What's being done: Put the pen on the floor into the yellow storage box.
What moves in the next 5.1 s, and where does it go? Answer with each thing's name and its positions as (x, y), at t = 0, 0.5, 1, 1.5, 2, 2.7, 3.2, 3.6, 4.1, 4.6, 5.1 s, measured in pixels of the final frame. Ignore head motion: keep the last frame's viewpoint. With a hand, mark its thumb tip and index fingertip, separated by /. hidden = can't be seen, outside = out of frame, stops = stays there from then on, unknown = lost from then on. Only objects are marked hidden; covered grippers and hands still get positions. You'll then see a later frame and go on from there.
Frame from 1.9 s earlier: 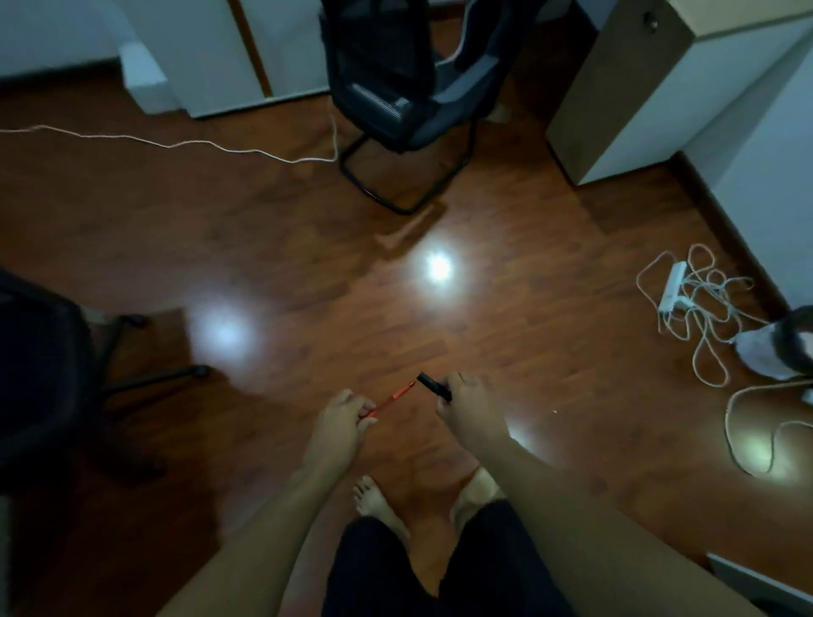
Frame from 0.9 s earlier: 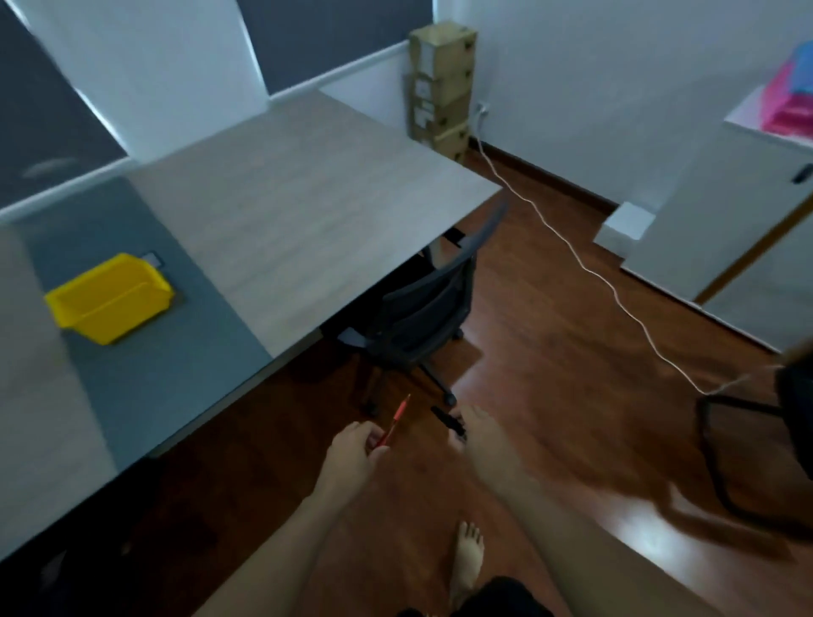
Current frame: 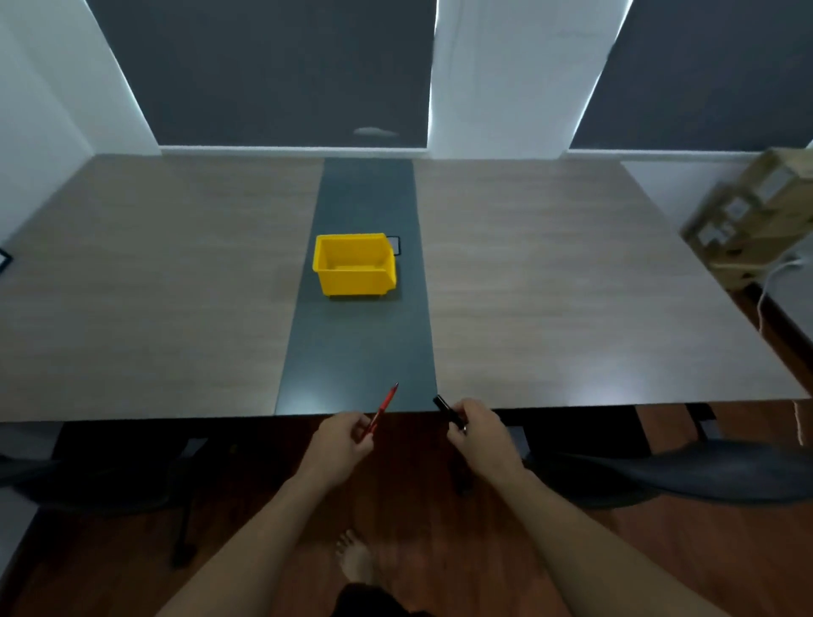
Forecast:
red pen: (381, 410) (328, 308) (324, 258) (340, 246) (349, 252) hidden hidden hidden hidden hidden hidden
black marker: (450, 412) (399, 312) (380, 254) (371, 254) (352, 257) hidden hidden hidden hidden hidden hidden
left hand: (372, 437)/(372, 435) (318, 325)/(320, 325) (315, 259)/(316, 259) (329, 248)/(330, 246) (333, 251)/(330, 249) (314, 274)/(319, 270) (339, 331)/(345, 328) (400, 415)/(407, 414) outside outside outside
right hand: (451, 424)/(452, 418) (400, 322)/(402, 316) (383, 259)/(379, 255) (375, 256)/(373, 253) (369, 256)/(369, 254) (369, 278)/(374, 274) (392, 354)/(402, 350) (451, 466)/(461, 461) outside outside outside

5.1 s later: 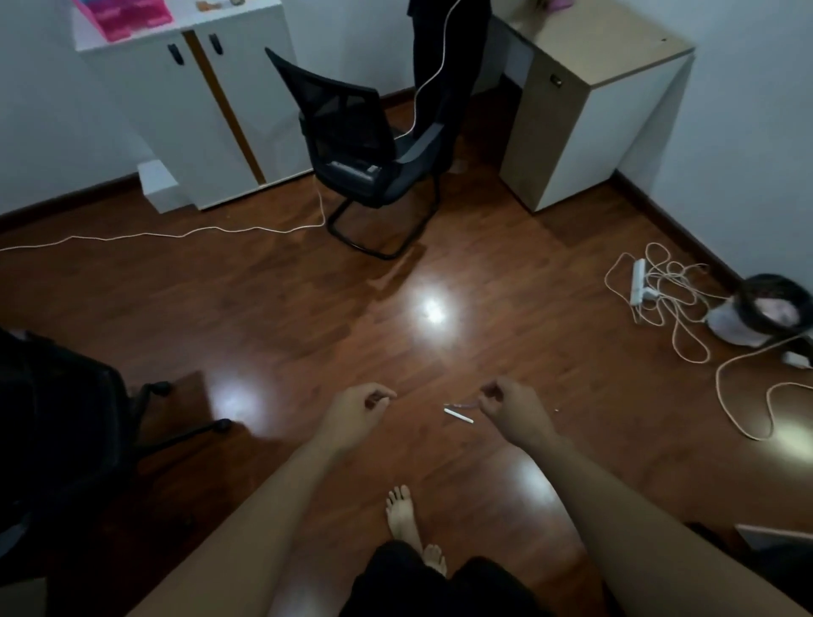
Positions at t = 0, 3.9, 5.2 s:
white pen: (459, 416) (190, 533) outside
clear patterned pen: (462, 406) (223, 450) outside
left hand: (384, 401)/(393, 399) (206, 562)/(203, 564) outside
right hand: (483, 401)/(485, 395) (249, 431)/(248, 428) outside

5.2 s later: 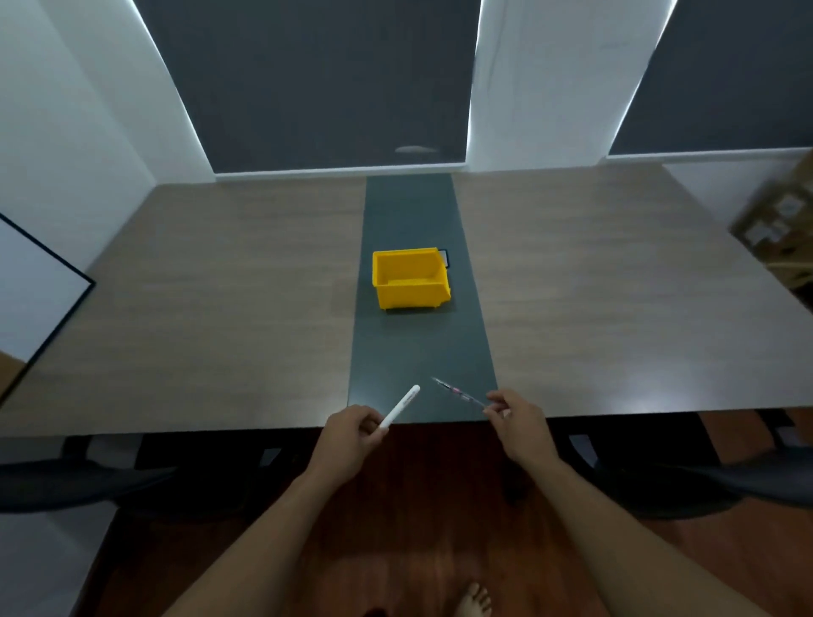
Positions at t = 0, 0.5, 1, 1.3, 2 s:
white pen: (398, 408) (376, 332) (364, 274) (370, 259) (403, 263)
clear patterned pen: (464, 394) (433, 326) (406, 288) (408, 272) (413, 278)
left hand: (385, 431)/(383, 428) (363, 350)/(362, 347) (351, 286)/(351, 285) (358, 267)/(358, 266) (392, 260)/(394, 261)
right hand: (490, 414)/(490, 403) (454, 339)/(451, 335) (425, 295)/(423, 293) (425, 276)/(424, 275) (425, 273)/(422, 277)

